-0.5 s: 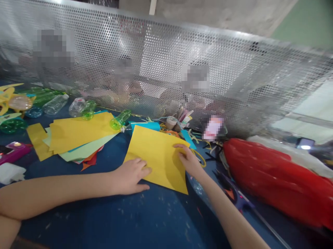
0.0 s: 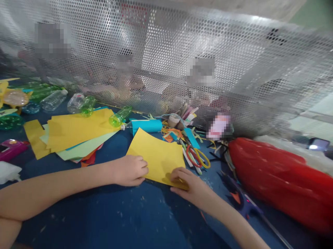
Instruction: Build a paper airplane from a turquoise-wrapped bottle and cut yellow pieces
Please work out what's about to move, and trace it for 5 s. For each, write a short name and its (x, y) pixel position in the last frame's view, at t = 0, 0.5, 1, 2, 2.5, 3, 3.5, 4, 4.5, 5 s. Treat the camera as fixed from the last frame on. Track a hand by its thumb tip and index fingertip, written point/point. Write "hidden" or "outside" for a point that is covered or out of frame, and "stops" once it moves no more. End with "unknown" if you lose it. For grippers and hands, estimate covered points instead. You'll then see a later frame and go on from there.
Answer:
left hand: (145, 178)/(142, 176) (137, 163)/(138, 162) (135, 161)/(137, 158) (136, 160)/(136, 159) (135, 160)/(134, 159) (136, 159)/(134, 158) (142, 167)/(154, 167) (152, 195)/(163, 175) unknown
right hand: (172, 187)/(171, 182) (179, 176)/(180, 171) (179, 174)/(182, 171) (179, 174)/(179, 172) (181, 176)/(181, 173) (181, 176)/(180, 172) (180, 176)/(177, 175) (181, 176)/(178, 175) (181, 174)/(181, 172) (169, 185)/(162, 175)

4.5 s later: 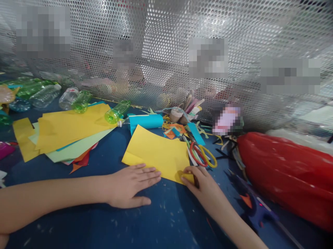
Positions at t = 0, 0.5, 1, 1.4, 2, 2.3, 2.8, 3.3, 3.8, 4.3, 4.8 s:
yellow paper sheet: (158, 154) (157, 153) (157, 153) (157, 155) (158, 156) (159, 156) (157, 155) (159, 151) (166, 154) (157, 167) (159, 163)
right hand: (184, 175)/(184, 173) (170, 188)/(162, 177) (178, 184)/(174, 186) (187, 182)/(185, 190) (195, 185)/(199, 197) (198, 188)/(201, 200) (181, 179)/(179, 166) (196, 175)/(196, 175) (186, 171)/(185, 166) (189, 168)/(183, 170) (190, 169)/(193, 175)

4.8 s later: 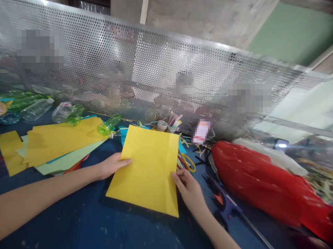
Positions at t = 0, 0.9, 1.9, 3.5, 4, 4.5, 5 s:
yellow paper sheet: (147, 169) (144, 163) (129, 123) (137, 129) (136, 129) (138, 130) (143, 134)
red and yellow scissors: (186, 162) (183, 160) (171, 167) hidden (172, 169) (173, 169) (175, 170)
left hand: (134, 161)/(137, 159) (132, 159)/(136, 157) (120, 128)/(121, 125) (126, 131)/(127, 128) (125, 132)/(128, 128) (127, 132)/(129, 128) (131, 135)/(134, 131)
right hand: (172, 173)/(176, 179) (182, 162)/(183, 165) (171, 160)/(164, 174) unknown

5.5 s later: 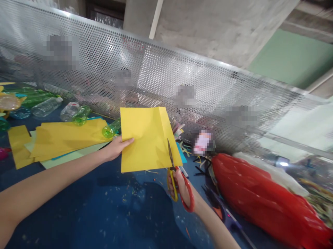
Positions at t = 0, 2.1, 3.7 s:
yellow paper sheet: (147, 139) (149, 147) (149, 150)
left hand: (136, 139)/(138, 136) (138, 145)/(142, 142) (126, 122)/(132, 125)
right hand: (174, 167)/(171, 183) (178, 167)/(172, 185) (179, 173)/(173, 186)

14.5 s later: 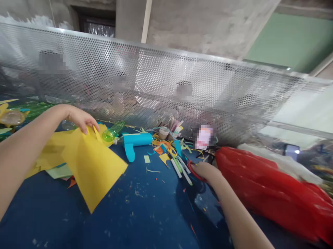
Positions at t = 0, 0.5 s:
yellow paper sheet: (94, 166) (81, 170)
yellow paper strip: (98, 136) (117, 128)
left hand: (89, 135)/(100, 132) (123, 119)/(124, 118)

